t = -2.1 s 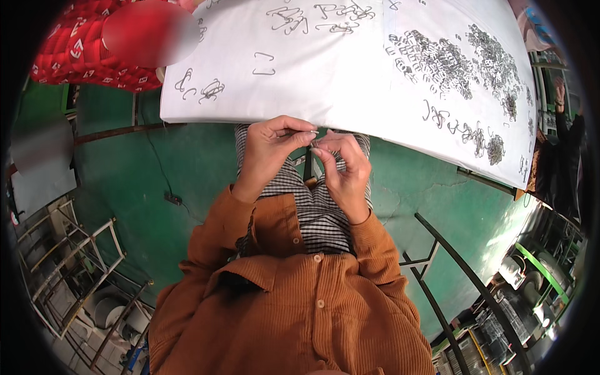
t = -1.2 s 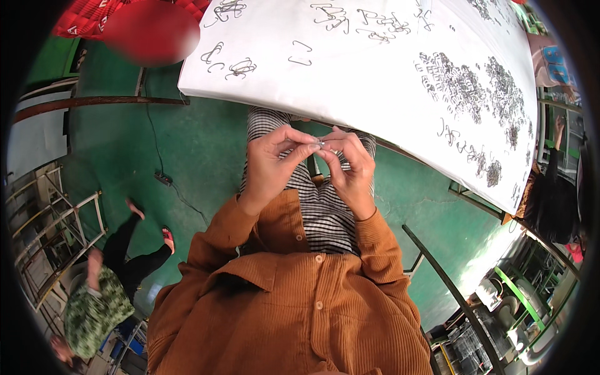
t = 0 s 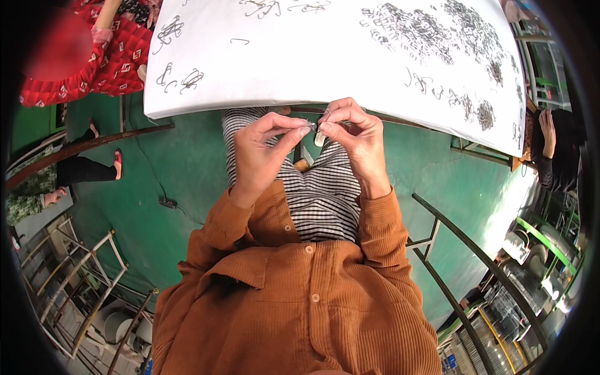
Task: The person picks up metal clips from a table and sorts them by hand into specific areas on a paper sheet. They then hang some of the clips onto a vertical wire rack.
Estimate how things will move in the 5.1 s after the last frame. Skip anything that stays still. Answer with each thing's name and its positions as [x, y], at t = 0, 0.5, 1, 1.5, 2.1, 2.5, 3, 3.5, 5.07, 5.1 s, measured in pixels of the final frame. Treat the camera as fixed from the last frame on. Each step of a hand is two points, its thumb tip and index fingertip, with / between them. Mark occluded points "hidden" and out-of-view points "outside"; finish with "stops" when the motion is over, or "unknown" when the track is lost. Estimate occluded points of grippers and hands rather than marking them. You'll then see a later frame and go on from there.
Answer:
chain of metal hooks and clips: [312, 127] [322, 137] [317, 146] [291, 120] [278, 118] [287, 125] [315, 123] [323, 128] [305, 111] [306, 112]
wire hook: [240, 41] [240, 41] [240, 41] [240, 41] [242, 41] [287, 62] [325, 112] hidden hidden hidden
flat metal clip: hidden hidden hidden hidden hidden hidden hidden [376, 39] [304, 108] [305, 109]
left hand: [302, 130]/[301, 124] [342, 51]/[346, 47] [303, 68]/[315, 61] [279, 120]/[288, 106] [271, 120]/[274, 112] [280, 126]/[284, 117] [305, 128]/[307, 115] [369, 41]/[375, 36] [291, 118]/[298, 111] [292, 118]/[300, 111]
right hand: [320, 129]/[324, 124] [326, 145]/[333, 143] [317, 150]/[324, 148] [295, 126]/[301, 124] [255, 36]/[258, 31] [297, 64]/[294, 63] [321, 120]/[327, 119] [326, 132]/[332, 131] [333, 18]/[331, 14] [333, 9]/[331, 5]

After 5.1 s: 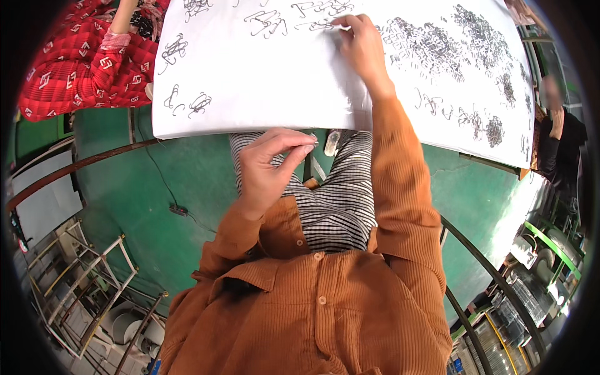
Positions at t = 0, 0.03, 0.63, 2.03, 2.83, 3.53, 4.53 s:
chain of metal hooks and clips: [314, 141] [315, 141] [320, 155] [326, 176] [303, 154] [301, 158] [327, 156]
left hand: [301, 148]/[307, 141] [302, 147]/[309, 141] [309, 161]/[314, 152] [371, 55]/[369, 49] [294, 152]/[298, 139] [292, 164]/[299, 153] [318, 161]/[319, 152]
right hand: [339, 36]/[337, 31] [338, 25]/[336, 21] [335, 83]/[332, 82] [327, 180]/[334, 177] [309, 157]/[313, 153] [328, 26]/[327, 25] [332, 155]/[335, 151]

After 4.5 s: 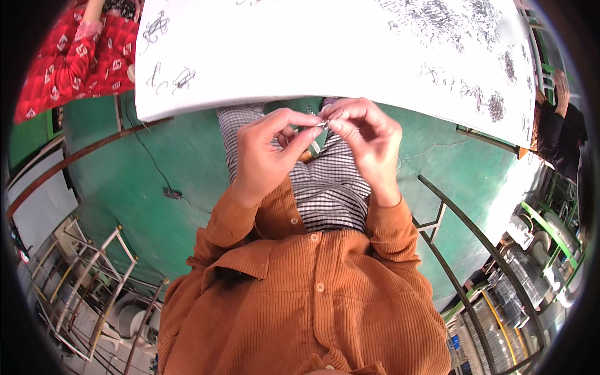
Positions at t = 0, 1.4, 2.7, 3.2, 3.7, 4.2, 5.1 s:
chain of metal hooks and clips: [323, 125] [315, 113] [305, 117] [327, 115] [332, 136] [308, 131] [258, 116]
flat metal clip: hidden hidden hidden hidden [394, 31] [298, 92] hidden
left hand: [314, 130]/[314, 120] [308, 113]/[310, 104] [295, 121]/[296, 108] [315, 123]/[317, 111] [388, 25]/[384, 19] [288, 95]/[296, 80] [248, 127]/[244, 104]
right hand: [329, 122]/[332, 119] [322, 120]/[324, 116] [323, 107]/[324, 103] [332, 112]/[340, 111] [337, 134]/[345, 134] [315, 129]/[321, 128] outside

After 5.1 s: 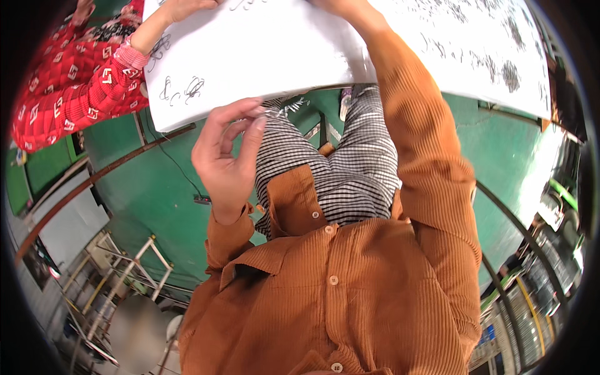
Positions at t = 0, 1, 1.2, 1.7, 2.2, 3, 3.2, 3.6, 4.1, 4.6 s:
chain of metal hooks and clips: [265, 112] [318, 106] [320, 107] [317, 107] [318, 105] [331, 101] [338, 105] [359, 110] [390, 102] [385, 101]
wire hook: hidden hidden hidden hidden outside [365, 51] [381, 100] [377, 96] [403, 86] hidden
left hand: [258, 124]/[250, 102] [309, 111]/[307, 92] [312, 112]/[306, 92] [309, 114]/[305, 98] [313, 111]/[311, 101] [322, 104]/[320, 84] [329, 103]/[328, 76] [347, 112]/[344, 83] [380, 104]/[385, 79] [371, 43]/[375, 35]
right hand: outside [345, 87]/[336, 86] [337, 97]/[332, 95] [319, 22]/[319, 20] outside [359, 59]/[365, 55] [379, 105]/[382, 102] [369, 109]/[373, 105] [395, 96]/[400, 93] [390, 103]/[397, 101]

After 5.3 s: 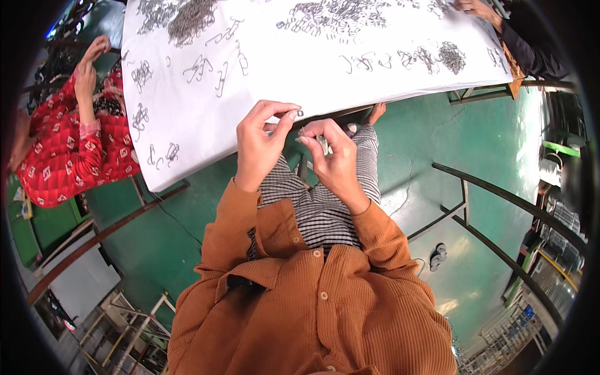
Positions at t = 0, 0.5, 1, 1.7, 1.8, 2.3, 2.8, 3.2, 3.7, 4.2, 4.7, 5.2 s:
chain of metal hooks and clips: [300, 138] [281, 140] [277, 144] [294, 146] [301, 146] [317, 147] [488, 231] [527, 301] [481, 333] [460, 359] stops
flat metal clip: [300, 112] [278, 135] hidden hidden hidden hidden hidden hidden hidden hidden hidden hidden
left hand: [291, 112]/[296, 105] [271, 138]/[271, 133] [276, 150]/[273, 145] [288, 150]/[287, 145] [292, 150]/[292, 144] [311, 147]/[310, 138] [382, 108]/[391, 98] [348, 94]/[381, 79] [345, 87]/[378, 73] [344, 86]/[378, 73] [342, 83]/[377, 71] unknown
right hand: [306, 138]/[310, 136] [291, 142]/[290, 133] [230, 53]/[231, 52] [231, 69]/[231, 68] [275, 93]/[276, 94] [322, 129]/[324, 126] [554, 302]/[561, 291] unknown

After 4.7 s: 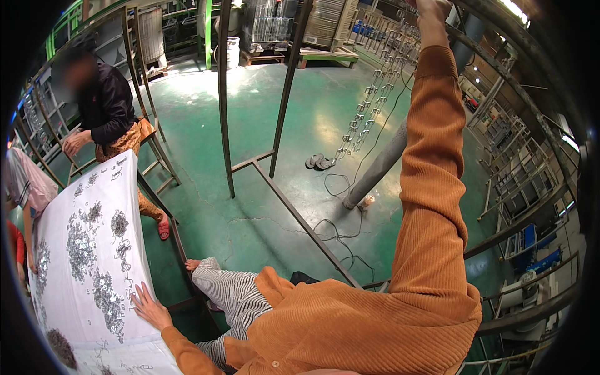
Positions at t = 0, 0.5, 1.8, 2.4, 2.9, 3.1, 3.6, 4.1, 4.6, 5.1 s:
chain of metal hooks and clips: [367, 112] [366, 113] [355, 134] [351, 134] [351, 134] [353, 136] [353, 134] hidden hidden hidden
right hand: outside outside [328, 148]/[331, 149] [316, 176]/[329, 170] [315, 174]/[316, 174] [321, 171]/[318, 174] [326, 166]/[325, 169] [198, 302]/[201, 302] [181, 373]/[182, 369] [139, 361]/[138, 362]

